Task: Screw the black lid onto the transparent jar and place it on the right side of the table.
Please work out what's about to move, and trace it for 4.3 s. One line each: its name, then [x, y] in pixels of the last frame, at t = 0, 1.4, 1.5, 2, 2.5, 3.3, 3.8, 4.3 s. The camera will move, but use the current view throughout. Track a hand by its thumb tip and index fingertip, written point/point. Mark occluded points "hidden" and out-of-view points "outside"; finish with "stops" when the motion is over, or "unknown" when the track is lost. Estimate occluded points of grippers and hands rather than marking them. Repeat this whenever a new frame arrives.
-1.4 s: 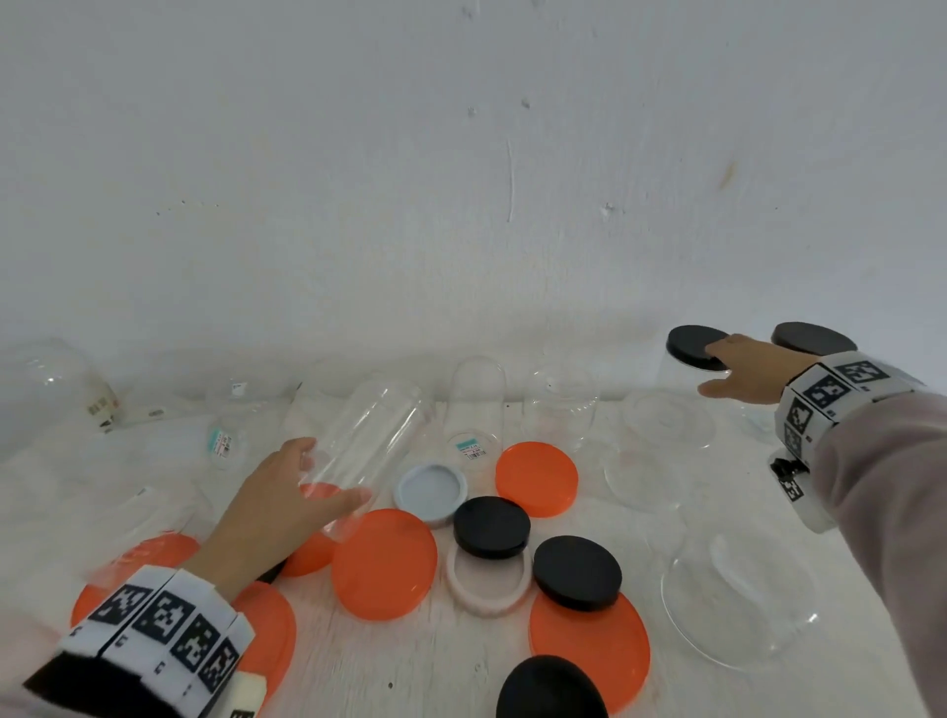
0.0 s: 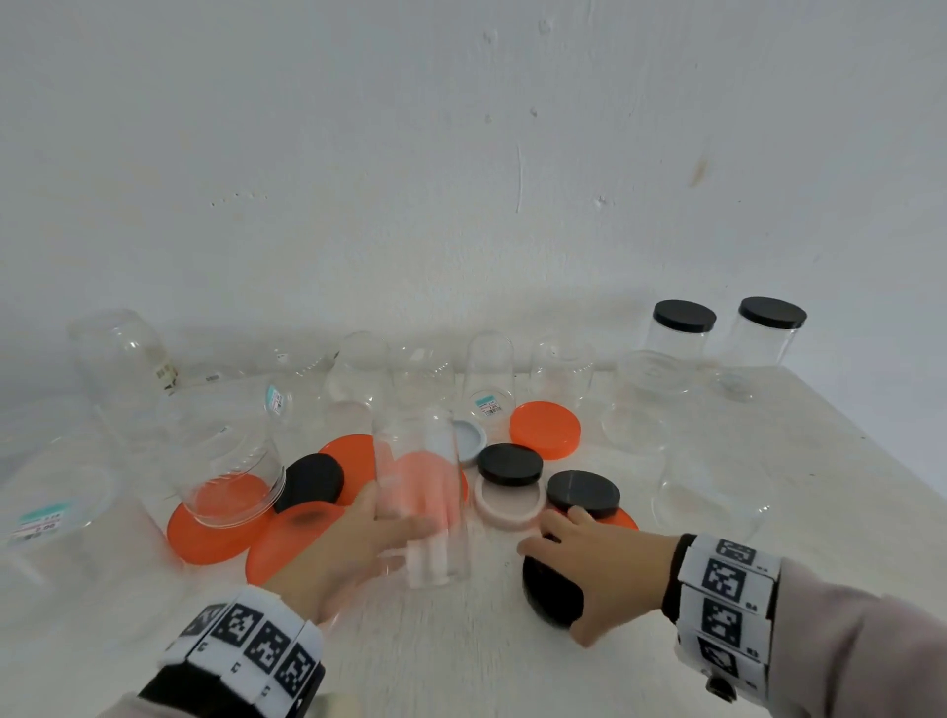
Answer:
tall transparent jar: [422, 497] [477, 530] stops
black lid: [556, 588] [476, 463] stops
left hand: [452, 527]/[434, 485] [502, 535]/[470, 447] [510, 528]/[475, 440] [391, 458]/[384, 467] [488, 515]/[460, 454] [473, 513]/[446, 457] [414, 478]/[411, 478] [436, 478]/[429, 461]
right hand: [565, 628]/[513, 542] [481, 494]/[419, 447] [477, 498]/[418, 447] [448, 501]/[434, 436] [444, 502]/[471, 446] [441, 500]/[472, 451] [460, 503]/[436, 438] [463, 506]/[428, 433]

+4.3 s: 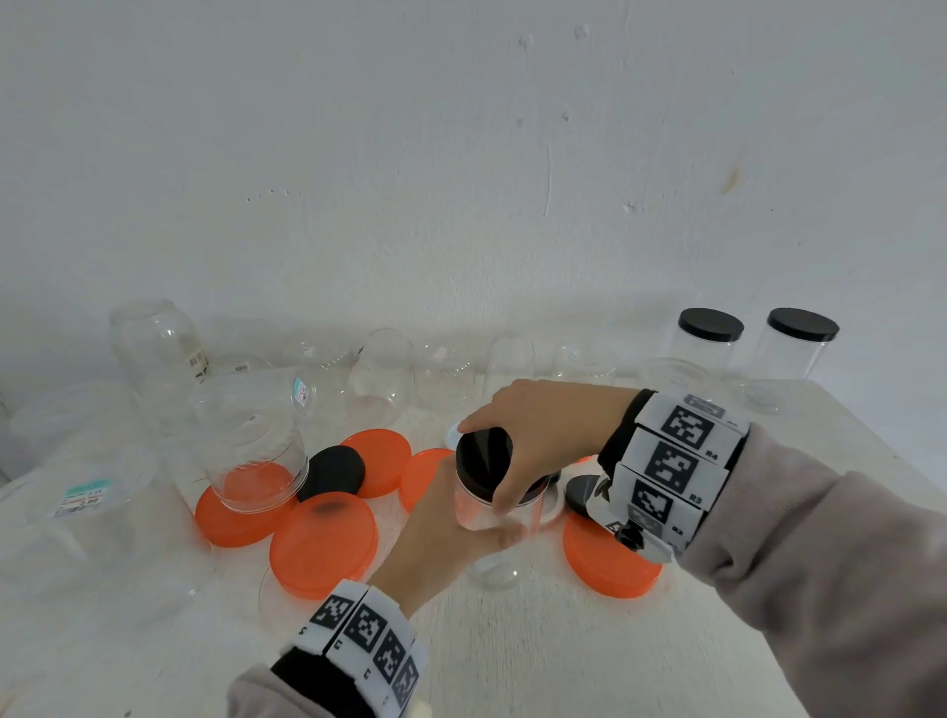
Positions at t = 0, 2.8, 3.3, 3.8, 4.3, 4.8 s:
right hand: [485, 503]/[452, 429] [466, 506]/[494, 447] [472, 511]/[497, 452] [471, 507]/[486, 447] [479, 507]/[479, 439] [467, 502]/[486, 445]

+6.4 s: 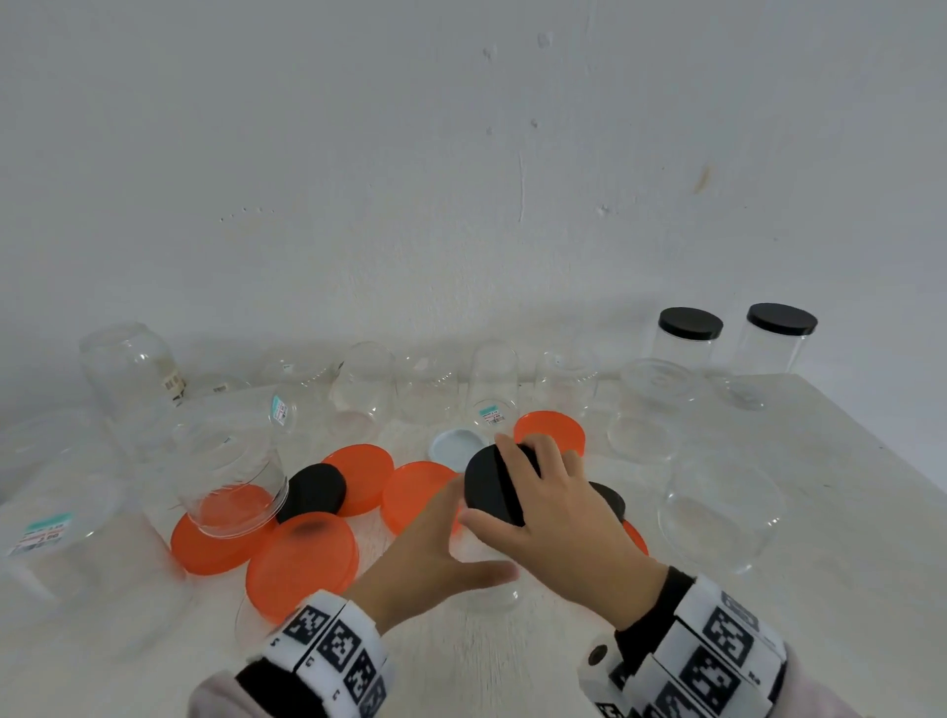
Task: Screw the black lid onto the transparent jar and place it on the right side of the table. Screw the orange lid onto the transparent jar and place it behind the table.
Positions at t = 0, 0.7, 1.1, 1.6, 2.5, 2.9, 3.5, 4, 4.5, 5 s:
tall transparent jar: [494, 548] [824, 351] [756, 391] stops
black lid: [505, 483] [886, 329] [784, 361] [774, 346] stops
orange lid: [420, 497] [431, 497] [431, 498] [432, 499] [418, 470] [376, 483] [390, 516] [447, 525] [473, 524] [465, 537]
wide transparent jar: [719, 508] [719, 508] [719, 508] [719, 508] [688, 466] [514, 542] [448, 544] [473, 559] [473, 574] [464, 586]
left hand: [501, 536]/[491, 512] [450, 536]/[430, 464] [453, 534]/[431, 467] [454, 536]/[431, 468] [445, 488]/[415, 450] [385, 466]/[392, 468] [396, 503]/[389, 481] [473, 562]/[437, 474] [503, 570]/[456, 462] [477, 608]/[416, 463]
right hand: [462, 514]/[493, 432] [830, 362]/[902, 299] [752, 391]/[784, 346] [758, 376]/[779, 351] [676, 508]/[667, 409] [515, 567]/[530, 484] [451, 592]/[476, 501] [488, 625]/[478, 499] [488, 622]/[470, 503] [502, 595]/[485, 475]

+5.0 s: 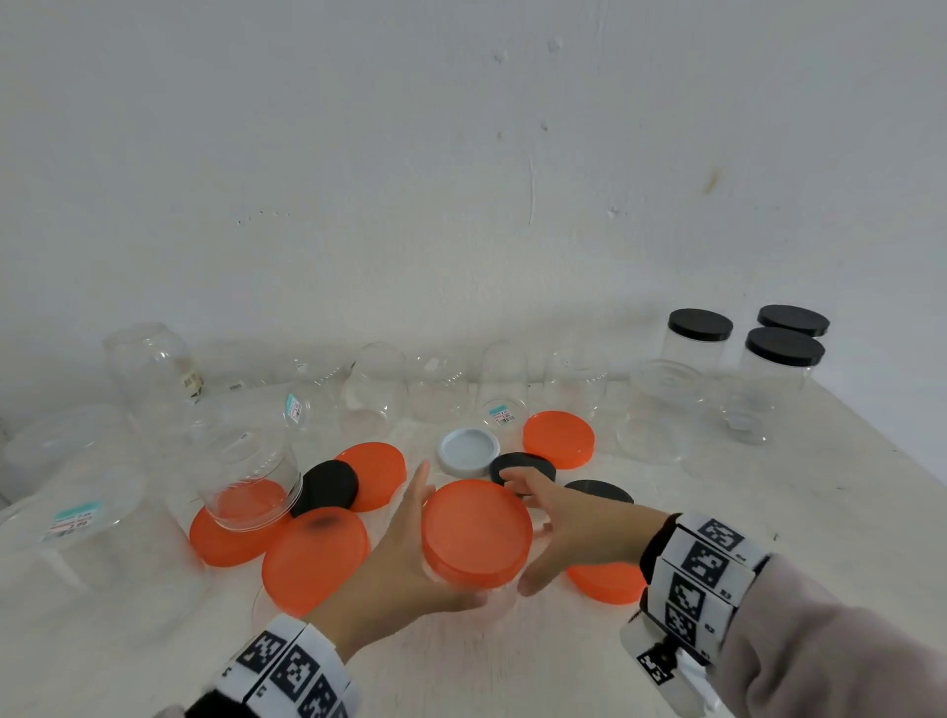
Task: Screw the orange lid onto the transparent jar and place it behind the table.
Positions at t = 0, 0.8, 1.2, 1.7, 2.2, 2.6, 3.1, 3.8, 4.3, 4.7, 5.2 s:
left hand: [488, 601]/[428, 459] [479, 609]/[449, 498] [484, 613]/[454, 506] [482, 613]/[453, 507] [482, 612]/[453, 503] [483, 612]/[455, 503] [481, 615]/[452, 502] [486, 612]/[450, 497] [487, 614]/[454, 499] [490, 621]/[454, 499] [491, 621]/[454, 498]
right hand: [513, 590]/[496, 472] [498, 592]/[414, 508] [444, 599]/[441, 494] [458, 597]/[440, 491] [463, 603]/[433, 496] [440, 587]/[455, 494] [455, 599]/[432, 495] [448, 588]/[428, 499] [443, 595]/[448, 500] [469, 604]/[427, 502] [474, 613]/[430, 501]

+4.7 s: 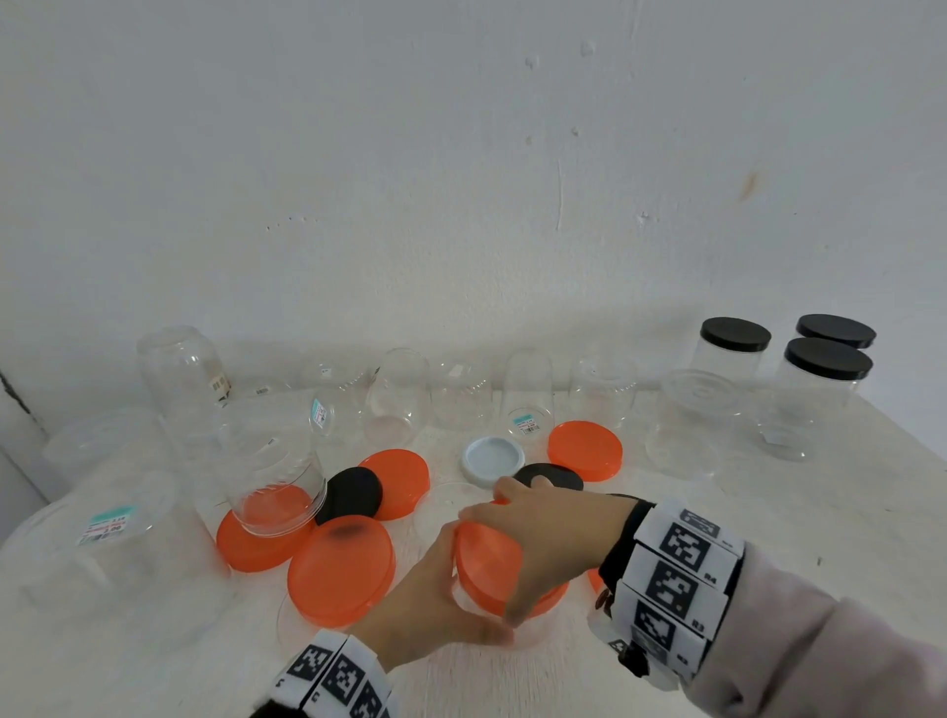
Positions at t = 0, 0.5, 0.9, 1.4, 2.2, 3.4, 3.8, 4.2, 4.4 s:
orange lid: [511, 561] [509, 559] [510, 561] [509, 560] [510, 561] hidden hidden hidden [555, 420]
wide transparent jar: [506, 605] [503, 606] [505, 607] [504, 607] [502, 608] hidden hidden hidden [552, 477]
wide transparent jar: [602, 389] [602, 389] [602, 389] [602, 389] [602, 389] [602, 389] [600, 379] [609, 352] [631, 329]
right hand: [499, 623]/[454, 514] [503, 632]/[457, 513] [509, 621]/[458, 500] [484, 618]/[475, 499] [494, 626]/[469, 504] [577, 384]/[598, 361] [570, 385]/[609, 352] [576, 371]/[618, 306] [608, 344]/[661, 285]

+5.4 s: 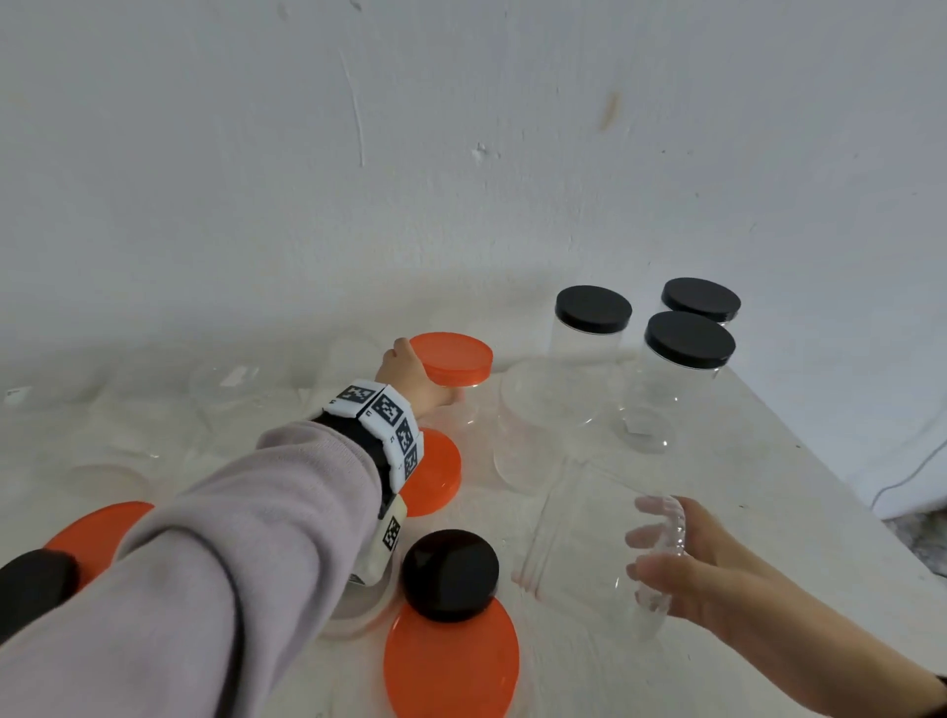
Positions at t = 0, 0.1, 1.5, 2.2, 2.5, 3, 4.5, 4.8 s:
wide transparent jar: [599, 545] [598, 542] outside outside outside outside outside outside
orange lid: [426, 471] [426, 471] [357, 457] [145, 585] [172, 623] [230, 675] [229, 685] [222, 695]
left hand: [463, 392]/[408, 346] [448, 394]/[400, 344] [387, 485]/[356, 398] [106, 673]/[163, 497] [144, 714]/[163, 524] outside/[225, 568] outside/[192, 615] outside/[195, 620]
right hand: [655, 602]/[617, 509] [653, 598]/[614, 507] outside outside/[242, 635] outside/[259, 603] outside/[270, 605] outside/[130, 629] outside/[108, 664]

